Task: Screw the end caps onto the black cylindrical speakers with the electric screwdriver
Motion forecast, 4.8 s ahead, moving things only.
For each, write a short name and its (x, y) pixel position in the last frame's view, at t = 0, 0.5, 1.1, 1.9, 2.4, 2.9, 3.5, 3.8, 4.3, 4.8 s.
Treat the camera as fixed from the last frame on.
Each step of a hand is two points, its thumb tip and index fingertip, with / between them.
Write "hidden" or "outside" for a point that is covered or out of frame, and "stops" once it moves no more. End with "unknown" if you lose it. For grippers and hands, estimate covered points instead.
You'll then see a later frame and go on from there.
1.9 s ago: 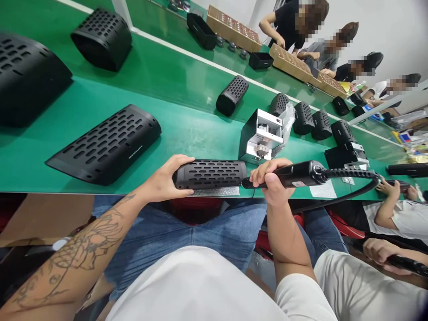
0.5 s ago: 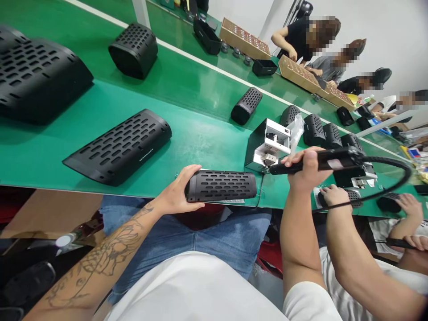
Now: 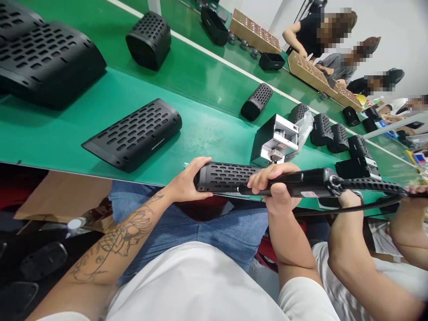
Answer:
black electric screwdriver: (294, 184) (286, 188) (337, 146) (299, 187) (251, 175) (272, 175) (306, 176) (324, 142) (338, 159) (314, 182)
black cylindrical speaker: (227, 177) (228, 178) (228, 178) (227, 178) (215, 177) (211, 178) (223, 178) (227, 183) (228, 171) (226, 171)
left hand: (211, 194)/(212, 159) (212, 194)/(213, 158) (211, 193)/(212, 159) (212, 194)/(212, 160) (214, 193)/(213, 159) (214, 194)/(214, 158) (215, 198)/(200, 168) (217, 229)/(234, 215) (231, 187)/(237, 158) (231, 187)/(237, 157)
right hand: (275, 185)/(271, 180) (254, 192)/(260, 191) (327, 131)/(320, 139) (266, 198)/(263, 185) (205, 188)/(219, 178) unknown

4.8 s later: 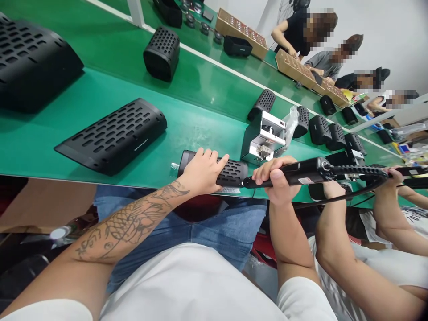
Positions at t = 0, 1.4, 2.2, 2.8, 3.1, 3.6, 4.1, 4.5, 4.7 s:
black electric screwdriver: (293, 174) (315, 138) (301, 182) (292, 235) (298, 240) (294, 250) (262, 177) (254, 176) (254, 176)
left hand: (220, 185)/(226, 155) (224, 188)/(226, 158) (201, 191)/(198, 163) (209, 194)/(217, 195) (210, 200)/(217, 203) (209, 212)/(221, 212) (196, 191)/(194, 153) stops
right hand: (270, 168)/(273, 170) (313, 122)/(305, 132) (301, 184)/(283, 177) (346, 309)/(305, 240) outside/(306, 249) (253, 296)/(284, 249) (236, 176)/(245, 176) (224, 182)/(239, 181) (222, 186)/(234, 183)

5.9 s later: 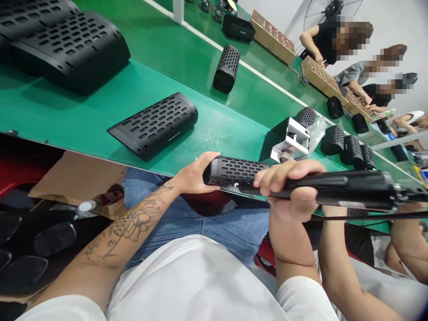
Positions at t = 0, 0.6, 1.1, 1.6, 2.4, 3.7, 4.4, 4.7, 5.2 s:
black electric screwdriver: (321, 188) (267, 169) (287, 177) (333, 147) (352, 164) (348, 201) (329, 197) (329, 194) (334, 149)
black cylindrical speaker: (235, 173) (224, 172) (229, 170) (263, 100) (284, 104) stops
black cylindrical speaker: (227, 69) (227, 69) (227, 69) (227, 69) (257, 64) (248, 174) (245, 172) stops
left hand: (218, 188)/(221, 155) (219, 189)/(223, 155) (217, 186)/(218, 155) (253, 118)/(238, 98) (254, 67)/(235, 66) (217, 185)/(227, 162) (216, 187)/(227, 162) (215, 186)/(226, 162) (216, 188)/(223, 160)
right hand: (305, 192)/(290, 183) (227, 176)/(237, 175) (253, 193)/(252, 178) (327, 134)/(321, 143) (339, 156)/(332, 160) (327, 197)/(320, 195) (296, 196)/(301, 195) (304, 196)/(305, 196) (332, 135)/(323, 143)

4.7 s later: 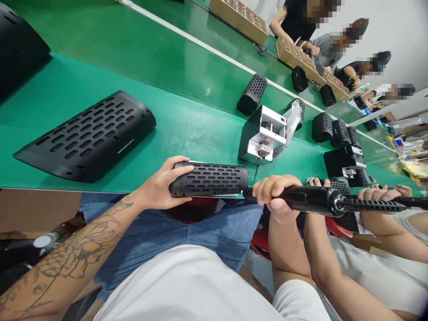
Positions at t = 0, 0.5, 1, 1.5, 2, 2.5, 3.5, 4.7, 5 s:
black electric screwdriver: (300, 197) (307, 139) (320, 189) (265, 194) (260, 194) (325, 154) (227, 215) (325, 161) (314, 137)
left hand: (190, 195)/(195, 168) (192, 197)/(191, 167) (194, 197)/(191, 164) (195, 198)/(193, 165) (195, 198)/(192, 166) (193, 195)/(192, 165) (196, 198)/(193, 166) (205, 225)/(199, 208) (212, 204)/(238, 192)
right hand: (273, 205)/(277, 200) (302, 124)/(296, 133) (316, 191)/(296, 179) (228, 209)/(240, 194) (220, 214)/(229, 199) (327, 139)/(316, 147) (184, 246)/(199, 209) (318, 151)/(300, 148) (307, 121)/(297, 132)

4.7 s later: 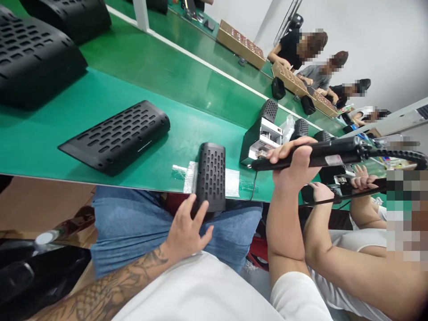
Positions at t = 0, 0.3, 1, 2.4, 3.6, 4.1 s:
black electric screwdriver: (311, 154) (305, 142) (311, 174) (290, 174) (301, 148) (295, 186)
black cylindrical speaker: (211, 177) (212, 180) (217, 171) (219, 171) (215, 174) (217, 174)
left hand: (209, 222)/(206, 202) (216, 203)/(240, 190) (218, 185)/(229, 158) (221, 186)/(229, 159) (198, 192)/(193, 152) (208, 198)/(212, 179)
right hand: (305, 145)/(293, 147) (299, 129)/(291, 138) (304, 173)/(291, 171) (272, 181)/(271, 180) (296, 137)/(290, 145) (306, 200)/(279, 187)

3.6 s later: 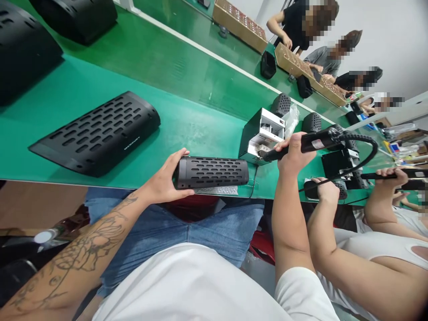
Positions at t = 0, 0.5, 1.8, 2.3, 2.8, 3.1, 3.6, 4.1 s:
black electric screwdriver: (306, 144) (298, 197) hidden (284, 199) (263, 178) (258, 169) (256, 180) (304, 140)
left hand: (193, 190)/(186, 148) (203, 198)/(206, 178) (197, 203)/(204, 207) (188, 193)/(179, 165) (193, 190)/(191, 153) (194, 191)/(191, 153) (194, 191)/(189, 153) (195, 194)/(192, 160)
right hand: (301, 131)/(294, 139) (313, 221)/(278, 195) unknown

